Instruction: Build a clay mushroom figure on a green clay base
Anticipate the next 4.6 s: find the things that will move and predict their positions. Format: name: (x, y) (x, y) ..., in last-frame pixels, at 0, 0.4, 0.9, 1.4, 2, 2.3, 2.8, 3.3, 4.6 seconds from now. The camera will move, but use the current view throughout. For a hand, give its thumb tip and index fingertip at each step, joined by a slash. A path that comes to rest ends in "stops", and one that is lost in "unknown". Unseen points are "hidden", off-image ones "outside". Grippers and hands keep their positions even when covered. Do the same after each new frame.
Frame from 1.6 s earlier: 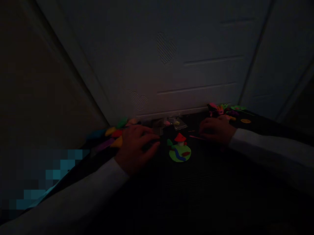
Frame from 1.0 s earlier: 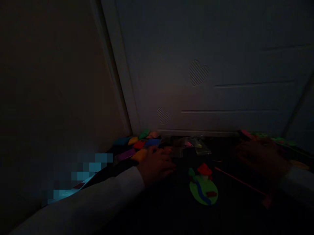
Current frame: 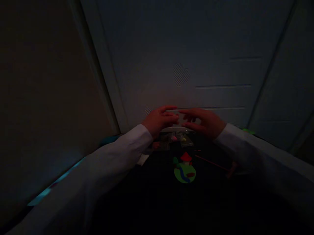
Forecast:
clear bag of reddish-brown clay: (159, 146) (159, 146) hidden hidden (178, 133) (180, 133) (179, 132) (178, 133) (180, 135)
left hand: (175, 117)/(176, 114) (177, 121)/(178, 118) (171, 149)/(171, 146) (173, 142)/(171, 138) (182, 128)/(181, 123) unknown
right hand: (186, 126)/(182, 116) (181, 123)/(181, 119) (187, 119)/(191, 114) (190, 119)/(185, 120) (184, 132)/(186, 132) (183, 127)/(186, 127) (182, 128)/(184, 126) (182, 129)/(184, 126) (180, 133)/(182, 127)

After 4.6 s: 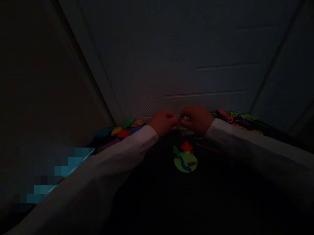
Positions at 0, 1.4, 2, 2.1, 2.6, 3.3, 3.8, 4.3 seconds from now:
clear bag of reddish-brown clay: (179, 123) (179, 118) (181, 117) (180, 118) (176, 126) (181, 120) (179, 116) (181, 115)
left hand: (180, 120)/(178, 119) (179, 118)/(176, 113) (187, 126)/(183, 110) (188, 129)/(183, 108) (181, 119)/(182, 116) (184, 117)/(184, 114) (179, 111)/(179, 109) (177, 108)/(176, 110)
right hand: (179, 121)/(181, 115) (180, 118)/(183, 113) (183, 116)/(186, 115) (182, 114)/(184, 113) (188, 110)/(187, 111) (183, 108)/(181, 110) (184, 107)/(183, 108) (184, 107)/(184, 103)

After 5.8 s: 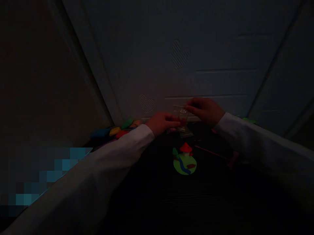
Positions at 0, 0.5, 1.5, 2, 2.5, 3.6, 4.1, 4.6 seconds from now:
clear bag of reddish-brown clay: (181, 116) (178, 111) (177, 115) (175, 111) (177, 113) (159, 144) stops
left hand: (182, 123)/(182, 122) (179, 117)/(179, 117) (177, 114)/(178, 115) (179, 115)/(179, 117) (179, 121)/(179, 123) (155, 132)/(154, 130) (84, 152)/(86, 148) (89, 145)/(90, 141)
right hand: (184, 108)/(186, 108) (180, 114)/(179, 115) (180, 116)/(180, 116) (178, 117)/(177, 118) (181, 110)/(179, 112) (187, 109)/(187, 109) (196, 101)/(193, 101) (195, 103)/(192, 103)

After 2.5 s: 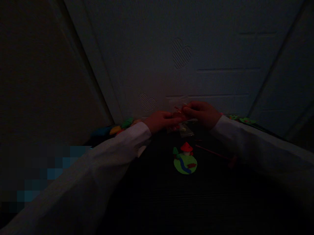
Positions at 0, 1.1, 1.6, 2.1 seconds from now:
clear bag of reddish-brown clay: (178, 112) (159, 143) stops
left hand: (180, 120)/(180, 122) (155, 131)/(154, 129) (85, 150)/(86, 147) (89, 144)/(91, 140)
right hand: (182, 109)/(180, 111) (188, 108)/(188, 109) (197, 100)/(193, 100) (195, 102)/(192, 102)

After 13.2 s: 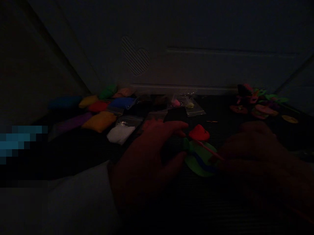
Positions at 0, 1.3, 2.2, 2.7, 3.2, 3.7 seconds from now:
thin pink sculpting stick: (204, 147) (221, 136) stops
dark metal scissors: hidden outside hidden hidden (281, 165) (286, 142)
left hand: (181, 153)/(186, 127) (178, 146)/(180, 124) (186, 161)/(185, 125) (181, 152)/(184, 120) (179, 152)/(181, 123) (180, 155)/(183, 124)

